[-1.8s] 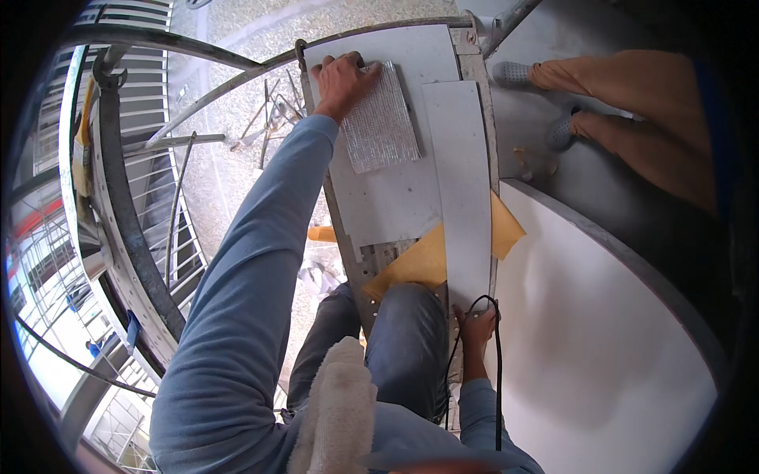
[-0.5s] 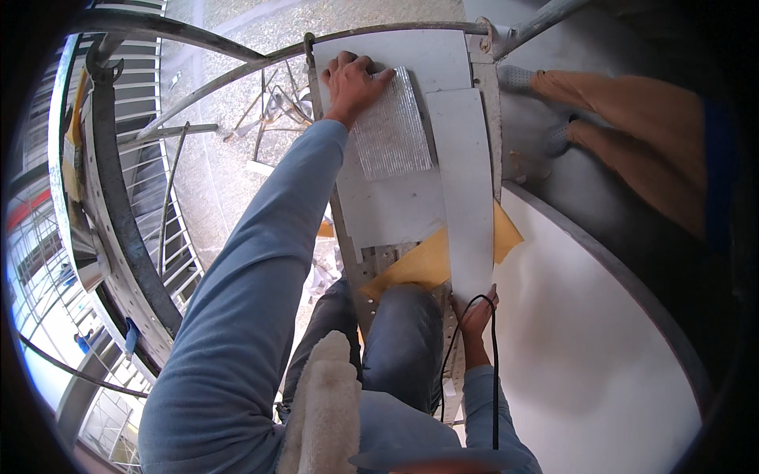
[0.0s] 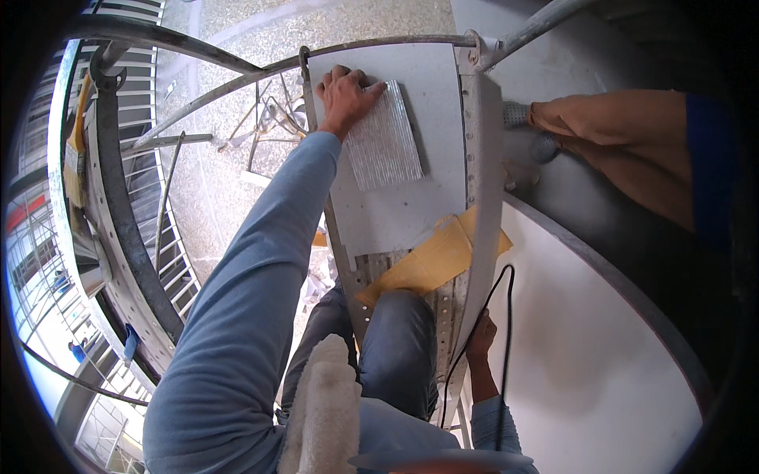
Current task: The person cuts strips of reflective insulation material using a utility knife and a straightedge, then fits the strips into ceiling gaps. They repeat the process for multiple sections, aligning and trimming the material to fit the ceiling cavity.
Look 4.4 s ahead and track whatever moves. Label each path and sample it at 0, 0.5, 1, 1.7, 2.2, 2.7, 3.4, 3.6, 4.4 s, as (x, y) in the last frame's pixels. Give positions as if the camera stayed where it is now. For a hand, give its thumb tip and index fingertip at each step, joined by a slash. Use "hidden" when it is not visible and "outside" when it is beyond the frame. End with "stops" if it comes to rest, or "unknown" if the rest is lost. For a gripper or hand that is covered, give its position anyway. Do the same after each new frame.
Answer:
long gray straightedge board: (485, 207) (403, 149) (384, 153) (384, 157) stops
silver foil insulation sheet: (383, 137) (375, 146) (369, 143) (367, 147) (362, 149) (407, 129) stops
left hand: (383, 88)/(363, 80) (377, 88)/(363, 81) (365, 87)/(357, 76) (361, 86)/(356, 78) (358, 87)/(355, 76) (329, 107)/(311, 99) (381, 146)/(341, 104) (383, 145)/(343, 104) (383, 145)/(369, 109)
right hand: (484, 309)/(472, 320) (439, 236)/(432, 251) (424, 243)/(415, 263) (426, 244)/(416, 263) (426, 243)/(416, 261) (420, 238)/(428, 251) (410, 233)/(419, 247) stops

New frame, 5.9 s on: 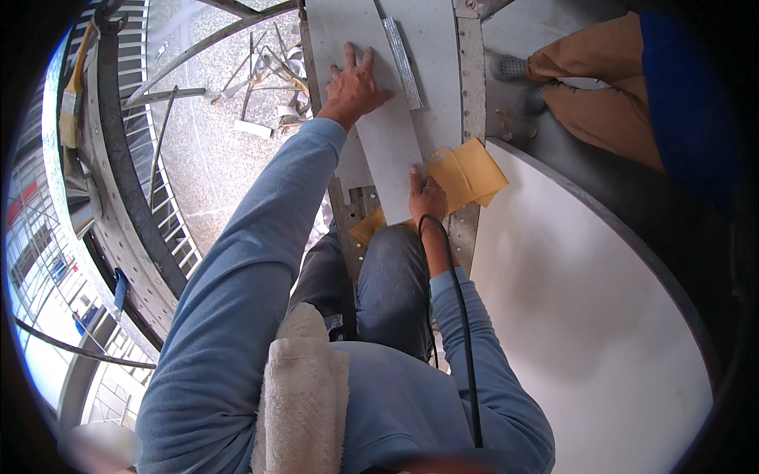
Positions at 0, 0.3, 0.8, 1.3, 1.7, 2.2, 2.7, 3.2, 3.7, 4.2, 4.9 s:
long gray straightedge board: (376, 101) (377, 100) (380, 99) (382, 101) (382, 101) (382, 100) (377, 89) (380, 86) (387, 90) (364, 81) (373, 86)
silver foil insulation sheet: (403, 63) (403, 63) (403, 63) (407, 77) (407, 79) (404, 81) (381, 80) stops
blue utility knife: (120, 292) (120, 292) (120, 292) (120, 292) (120, 292) (120, 292) (120, 292) (120, 292) (126, 302) (361, 67) (393, 33)
left hand: (391, 96)/(369, 48) (396, 99)/(371, 48) (396, 99)/(371, 49) (400, 100)/(369, 48) (399, 100)/(368, 47) (398, 99)/(369, 48) (400, 99)/(372, 51) (399, 79)/(388, 53) (395, 72)/(387, 49) (399, 94)/(373, 52) (398, 99)/(371, 53)
right hand: (413, 169)/(422, 184) (412, 168)/(422, 179) (422, 107)/(428, 95) (416, 116)/(423, 97) (414, 117)/(423, 96) (414, 117)/(423, 97) (452, 116)/(453, 113) (268, 55)/(268, 43) (132, 294)/(127, 286) (352, 90)/(366, 72) (390, 41)/(398, 49)

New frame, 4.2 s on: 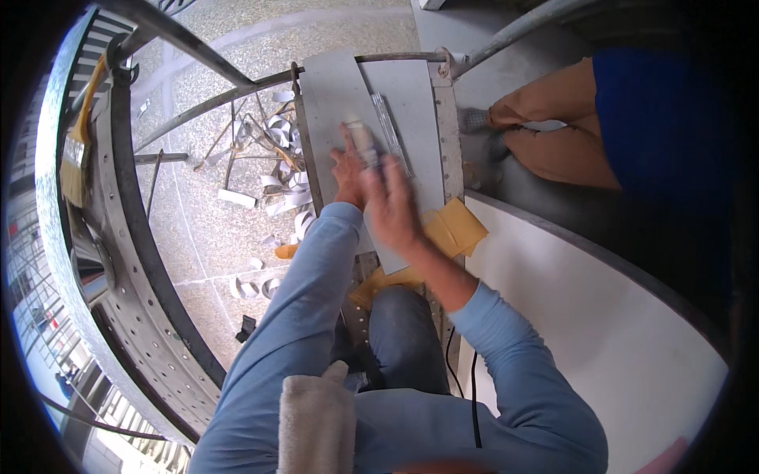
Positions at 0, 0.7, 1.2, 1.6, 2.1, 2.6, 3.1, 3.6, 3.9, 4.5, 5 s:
long gray straightedge board: (353, 154) (361, 158) (369, 171) stops
blue utility knife: (366, 149) (378, 106) (382, 116) (391, 142) (411, 207) (385, 109) (386, 122) (409, 199) (410, 171) (400, 152) (391, 136)
right hand: (364, 173)/(370, 153) (377, 116)/(382, 122) (380, 126)/(389, 130) (389, 149)/(397, 153) (409, 215)/(416, 216) (381, 114)/(390, 113) (384, 128)/(391, 137) (407, 207)/(415, 209) (408, 181)/(415, 183) (376, 111)/(384, 115) (387, 144)/(394, 148)

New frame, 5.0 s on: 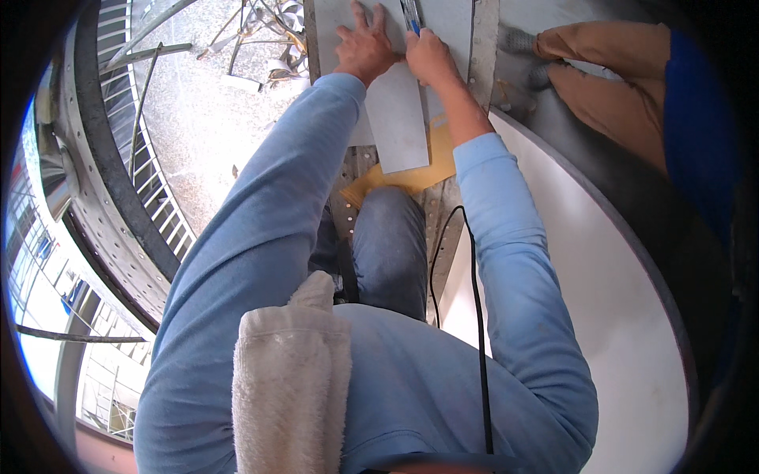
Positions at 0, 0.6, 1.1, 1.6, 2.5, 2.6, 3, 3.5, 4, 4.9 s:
long gray straightedge board: (383, 57) (379, 46) (375, 44) (372, 43) (378, 43) (378, 43) (380, 40) (378, 48) (378, 48) (371, 43)
narrow silver insulation strip: hidden (412, 23) (412, 23) (405, 5) (418, 33) (417, 32) (415, 8) (470, 96) (364, 194) (291, 176)
blue utility knife: (415, 24) (434, 142) (447, 79) (454, 74) stops
left hand: (411, 56)/(380, 3) (401, 58)/(379, 5) (377, 64)/(332, 40) (383, 55)/(339, 37) (388, 58)/(350, 46) (387, 58)/(349, 46) (386, 56)/(349, 42) (397, 112)/(425, 114) (247, 146)/(261, 159) (247, 140)/(258, 138)
right hand: (408, 31)/(418, 39) (430, 145)/(439, 143) (437, 90)/(455, 84) (399, 23)/(419, 19) outside outside outside (526, 46)/(523, 25) (506, 201)/(514, 181) (385, 140)/(432, 115)

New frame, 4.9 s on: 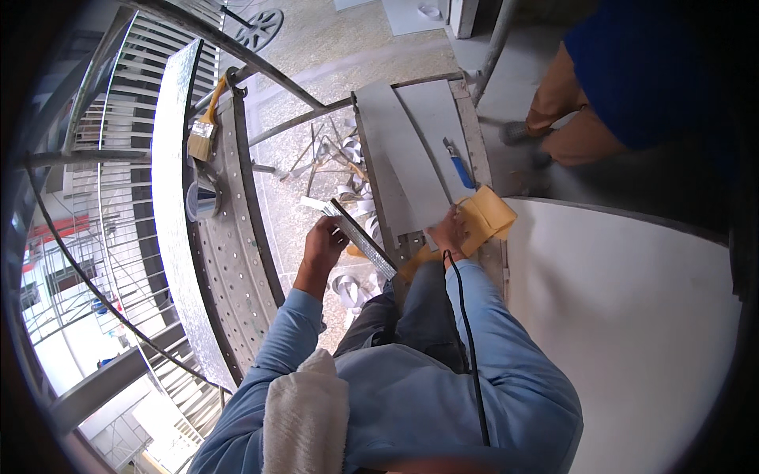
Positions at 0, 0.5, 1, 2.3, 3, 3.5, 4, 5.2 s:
long gray straightedge board: (406, 160) (403, 171) (428, 170) (265, 371) (262, 335) (262, 335) (262, 335) hidden
silver foil insulation sheet: hidden hidden (398, 151) (398, 151) (398, 151) (250, 167) (221, 264) (221, 264)
narrow silver insulation strip: (362, 239) (353, 243) (356, 261) hidden (395, 253) (400, 271) (399, 199) (407, 154)
blue utility knife: (460, 166) (460, 166) (460, 166) (460, 166) (460, 166) (460, 166) (460, 166) (428, 160)
left hand: (333, 217)/(340, 217) (331, 216)/(338, 217) (340, 233)/(348, 233) (388, 247)/(386, 236) (384, 231)/(384, 228) (389, 252)/(389, 247) (389, 186)/(387, 181) (405, 154)/(398, 129)
right hand: (427, 229)/(457, 205) (430, 212)/(440, 214) (464, 244)/(456, 256) (260, 349)/(261, 324) (405, 174)/(439, 150) (287, 225)/(282, 185) (413, 173)/(428, 157) (425, 164)/(426, 162)

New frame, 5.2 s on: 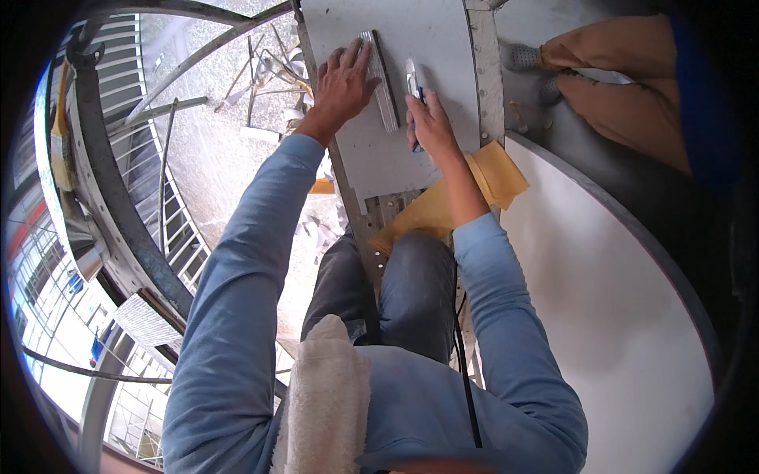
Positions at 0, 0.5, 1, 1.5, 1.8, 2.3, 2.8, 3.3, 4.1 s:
blue utility knife: (415, 95) (397, 53) (388, 45) (387, 45) (387, 47) (387, 51) (394, 67) (397, 72) (397, 65)
right hand: (410, 99)/(410, 94) (387, 60)/(402, 55) (381, 55)/(398, 48) (380, 54)/(397, 48) (381, 59)/(397, 51) (385, 68)/(399, 59) (390, 80)/(405, 71) (388, 83)/(402, 76) (386, 52)/(397, 48)

